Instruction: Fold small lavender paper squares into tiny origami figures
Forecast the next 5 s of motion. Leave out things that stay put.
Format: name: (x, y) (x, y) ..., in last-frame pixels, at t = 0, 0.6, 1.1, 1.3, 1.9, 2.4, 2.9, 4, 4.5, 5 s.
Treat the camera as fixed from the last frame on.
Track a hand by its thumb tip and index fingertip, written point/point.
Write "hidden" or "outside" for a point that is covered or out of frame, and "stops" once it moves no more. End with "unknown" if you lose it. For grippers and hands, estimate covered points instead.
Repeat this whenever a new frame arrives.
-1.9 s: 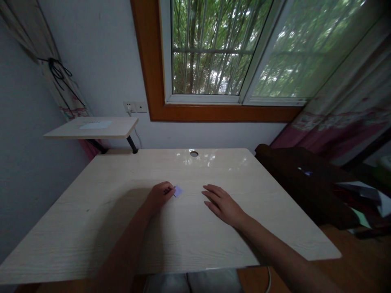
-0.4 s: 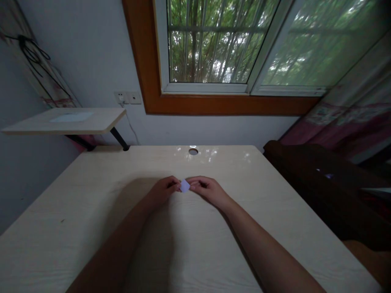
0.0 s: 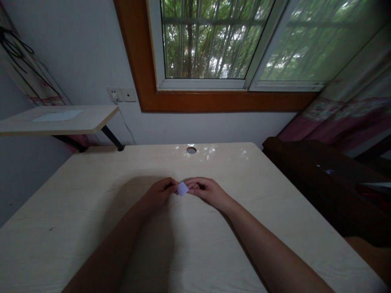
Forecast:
left hand: (178, 187)/(178, 191) (178, 188)/(178, 192) (178, 189)/(178, 192) (178, 189)/(178, 192) (181, 193)/(178, 183) (181, 193)/(180, 182) (182, 193)/(182, 181) (184, 193)/(183, 189) (182, 190)/(182, 189) (184, 193)/(181, 192)
right hand: (189, 192)/(184, 185) (190, 191)/(185, 180) (191, 191)/(185, 181) (191, 190)/(185, 181) (189, 193)/(186, 193) (186, 195)/(183, 194) (188, 192)/(185, 192) (189, 189)/(188, 190) (190, 186)/(190, 187) (190, 187)/(191, 187)

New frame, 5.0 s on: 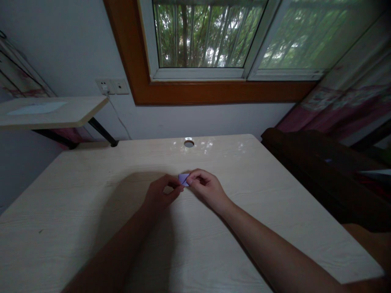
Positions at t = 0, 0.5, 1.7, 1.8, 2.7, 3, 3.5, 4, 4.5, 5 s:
left hand: (183, 187)/(179, 187) (181, 187)/(179, 186) (184, 190)/(180, 187) (183, 190)/(180, 187) (182, 188)/(181, 186) (180, 187)/(181, 186) (184, 188)/(181, 187) (184, 187)/(179, 185) (184, 188)/(178, 171) (185, 187)/(179, 172)

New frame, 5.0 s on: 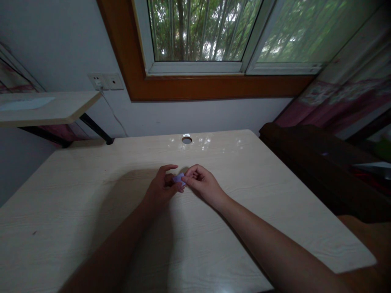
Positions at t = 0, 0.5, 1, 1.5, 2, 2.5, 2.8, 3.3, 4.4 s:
left hand: (182, 183)/(176, 168) (182, 182)/(175, 168) (182, 183)/(177, 170) (183, 184)/(177, 171) (182, 185)/(177, 171) (182, 184)/(178, 170) (180, 183)/(176, 168) (181, 183)/(176, 169) (179, 179)/(179, 181)
right hand: (185, 178)/(188, 177) (184, 178)/(187, 176) (185, 179)/(187, 177) (182, 183)/(188, 177) (185, 178)/(190, 173) (184, 181)/(187, 171) (185, 179)/(189, 171) (185, 179)/(189, 172) (184, 182)/(184, 166)

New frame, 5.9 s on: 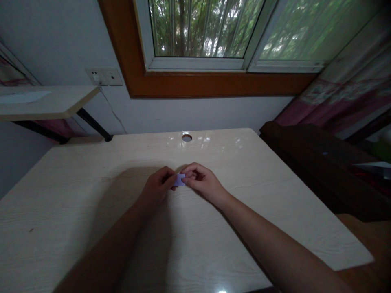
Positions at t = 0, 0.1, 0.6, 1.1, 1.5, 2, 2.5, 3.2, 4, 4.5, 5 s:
left hand: (177, 176)/(175, 181) (177, 175)/(175, 179) (176, 174)/(175, 178) (179, 176)/(176, 180) (181, 178)/(181, 182) (177, 175)/(179, 181) (177, 173)/(179, 179) (179, 175)/(178, 175) (184, 181)/(181, 181) (182, 177)/(180, 178) (183, 179)/(183, 181)
right hand: (183, 180)/(183, 173) (184, 179)/(183, 169) (184, 177)/(181, 169) (184, 178)/(181, 176) (186, 177)/(182, 175) (185, 181)/(179, 178) (186, 181)/(179, 179) (184, 183)/(180, 178) (186, 177)/(188, 162) (187, 174)/(187, 165) (185, 179)/(185, 169)

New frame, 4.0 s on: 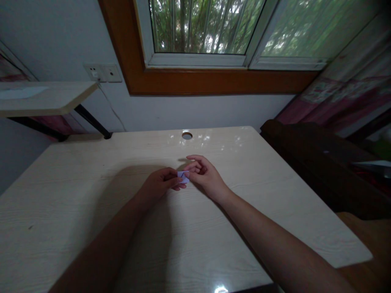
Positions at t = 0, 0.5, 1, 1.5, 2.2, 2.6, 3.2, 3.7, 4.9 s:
right hand: (186, 175)/(188, 159) (187, 171)/(187, 163) (185, 176)/(185, 167) (184, 176)/(185, 169) (182, 181)/(185, 168) (182, 182)/(184, 173) (183, 181)/(183, 174) (182, 179)/(183, 169) (184, 177)/(184, 173)

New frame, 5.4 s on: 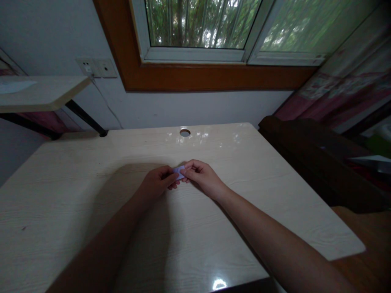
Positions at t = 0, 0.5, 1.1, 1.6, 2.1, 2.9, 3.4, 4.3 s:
right hand: (182, 171)/(183, 172) (181, 175)/(184, 178) (181, 174)/(184, 178) (181, 176)/(184, 179) (180, 178)/(184, 182) (178, 180)/(179, 184) (179, 177)/(180, 182) (181, 173)/(180, 178)

